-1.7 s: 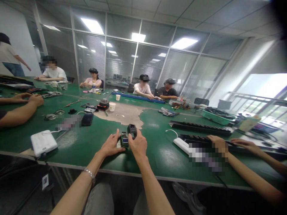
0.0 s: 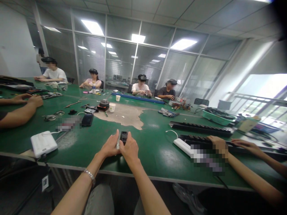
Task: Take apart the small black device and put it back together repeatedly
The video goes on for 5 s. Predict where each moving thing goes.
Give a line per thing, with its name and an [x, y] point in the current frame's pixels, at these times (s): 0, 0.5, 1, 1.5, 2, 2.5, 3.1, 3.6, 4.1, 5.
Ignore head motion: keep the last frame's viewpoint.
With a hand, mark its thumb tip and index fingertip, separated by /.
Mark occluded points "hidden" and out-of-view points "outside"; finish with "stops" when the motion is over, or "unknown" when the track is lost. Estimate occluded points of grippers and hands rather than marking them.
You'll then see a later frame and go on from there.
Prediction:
black plastic device cover: [124, 137] [124, 137] [134, 134] [135, 140] [132, 132] [125, 136] [124, 137] [125, 134] [135, 139] [126, 134]
right hand: [122, 141]/[130, 132] [122, 141]/[131, 133] [133, 137]/[142, 131] [133, 143]/[142, 137] [131, 137]/[139, 130] [123, 138]/[131, 130] [122, 141]/[131, 133] [125, 137]/[133, 129] [135, 142]/[142, 135] [126, 136]/[134, 128]

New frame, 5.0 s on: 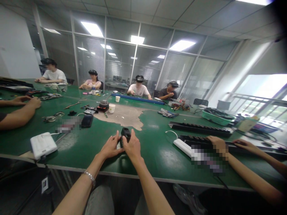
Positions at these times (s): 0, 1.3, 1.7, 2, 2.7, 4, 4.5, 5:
black plastic device cover: [126, 134] [131, 130] [134, 140] [134, 140] [126, 135] [128, 133] [135, 138] [134, 140]
right hand: [126, 137]/[134, 129] [131, 135]/[139, 128] [133, 144]/[141, 137] [133, 145]/[141, 137] [124, 137]/[133, 130] [127, 136]/[136, 129] [134, 142]/[141, 135] [133, 144]/[139, 137]

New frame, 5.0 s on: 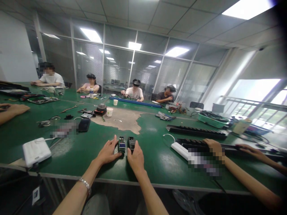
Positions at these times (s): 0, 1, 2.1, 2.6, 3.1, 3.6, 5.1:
black plastic device cover: [131, 144] [121, 141] [122, 139] [132, 141] [131, 144] [130, 138] [121, 143]
right hand: [130, 149]/[137, 141] [120, 145]/[128, 136] [121, 143]/[130, 134] [131, 145]/[139, 138] [129, 148]/[138, 141] [129, 141]/[136, 134] [119, 147]/[127, 139]

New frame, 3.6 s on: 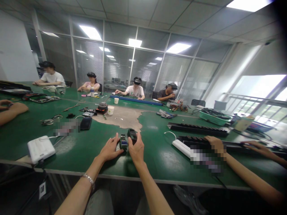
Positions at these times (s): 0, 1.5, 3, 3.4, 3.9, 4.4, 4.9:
black plastic device cover: [132, 136] [123, 140] [133, 141] [126, 135] [123, 140] [123, 140] [129, 134]
right hand: [131, 138]/[138, 132] [121, 145]/[129, 137] [131, 145]/[139, 138] [126, 137]/[134, 130] [122, 144]/[130, 135] [121, 145]/[130, 136] [127, 138]/[137, 131]

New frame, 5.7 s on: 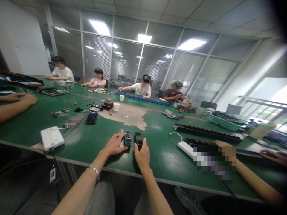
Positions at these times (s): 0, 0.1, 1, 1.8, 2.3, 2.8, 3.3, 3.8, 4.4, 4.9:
black plastic device cover: [139, 140] [138, 140] [127, 138] [130, 133] [141, 141] [141, 140] [134, 132] [128, 136] [128, 137] [140, 135]
right hand: [137, 144]/[146, 139] [137, 143]/[146, 138] [126, 141]/[135, 133] [129, 136]/[138, 129] [139, 143]/[147, 137] [138, 144]/[147, 138] [133, 134]/[141, 128] [127, 140]/[134, 132] [126, 140]/[135, 133] [138, 138]/[147, 132]

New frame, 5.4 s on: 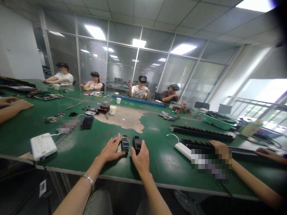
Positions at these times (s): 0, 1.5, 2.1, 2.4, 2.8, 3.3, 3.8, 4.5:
black plastic device cover: [137, 143] [126, 141] [126, 141] [132, 135] [138, 142] [138, 144] [137, 139] [127, 139]
right hand: [134, 148]/[144, 141] [124, 144]/[134, 136] [123, 145]/[133, 137] [130, 139]/[139, 132] [138, 145]/[146, 138] [136, 148]/[145, 141] [136, 143]/[144, 136] [125, 141]/[134, 133]

